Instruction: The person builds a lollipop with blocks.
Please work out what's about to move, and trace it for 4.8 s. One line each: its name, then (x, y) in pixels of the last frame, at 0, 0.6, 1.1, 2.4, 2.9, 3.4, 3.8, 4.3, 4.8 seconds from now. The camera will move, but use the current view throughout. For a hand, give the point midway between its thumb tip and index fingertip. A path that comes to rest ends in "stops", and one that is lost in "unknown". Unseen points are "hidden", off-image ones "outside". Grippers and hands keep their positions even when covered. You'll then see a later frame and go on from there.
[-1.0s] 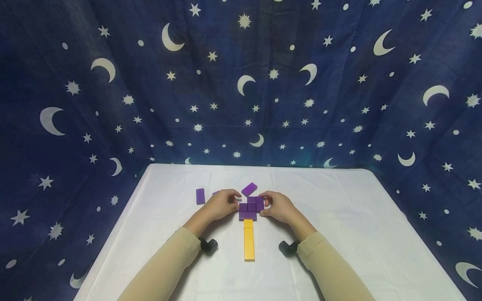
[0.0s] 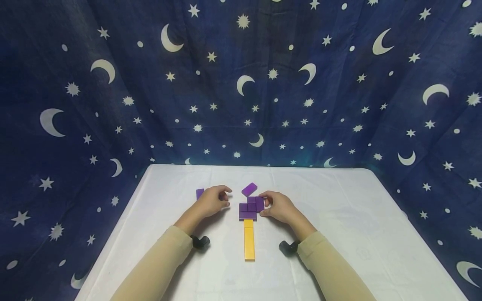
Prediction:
small purple cube block: (218, 195) (218, 195) (218, 195) (218, 196) (218, 196) (221, 196) (225, 197) (229, 197) (232, 198)
left hand: (231, 199) (226, 197) (221, 197) (218, 197) (218, 197) (220, 197) (224, 198) (228, 198) (232, 199)

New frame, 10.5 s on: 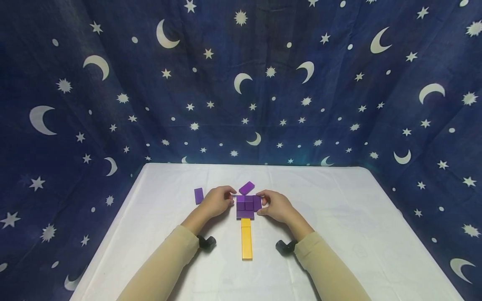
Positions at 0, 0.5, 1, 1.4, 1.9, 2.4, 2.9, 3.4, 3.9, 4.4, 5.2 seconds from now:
flat purple rectangular block: (199, 196) (199, 196) (199, 196) (199, 196) (199, 196) (199, 196) (199, 196) (200, 196) (200, 195) (203, 196) (214, 198)
left hand: (236, 198) (232, 198) (226, 196) (219, 196) (213, 196) (206, 196) (202, 195) (199, 197) (199, 197) (203, 197) (214, 199)

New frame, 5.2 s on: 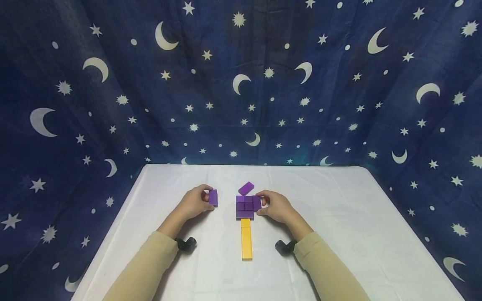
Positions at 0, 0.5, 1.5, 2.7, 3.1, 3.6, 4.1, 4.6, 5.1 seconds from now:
flat purple rectangular block: (213, 198) (218, 200) (226, 200) (231, 201) stops
left hand: (213, 199) (219, 201) (227, 202) (233, 203) stops

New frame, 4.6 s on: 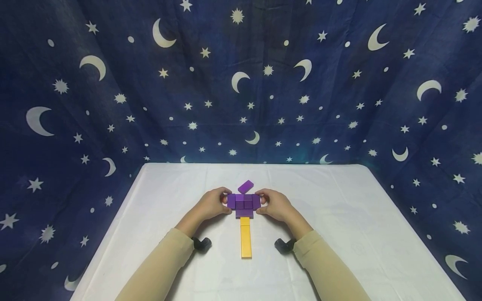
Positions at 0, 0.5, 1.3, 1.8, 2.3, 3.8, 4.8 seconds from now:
right hand: (257, 204) (257, 204) (257, 204) (257, 203) (257, 203) (259, 190) (254, 183)

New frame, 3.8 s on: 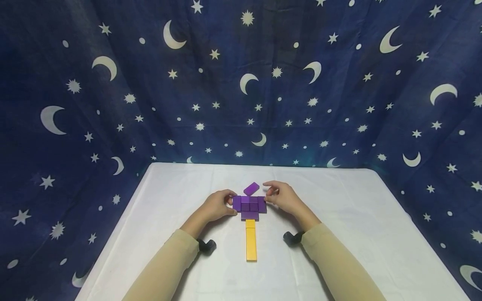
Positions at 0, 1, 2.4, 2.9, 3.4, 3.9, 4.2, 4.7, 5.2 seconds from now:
right hand: (265, 193) (261, 186) (256, 189) stops

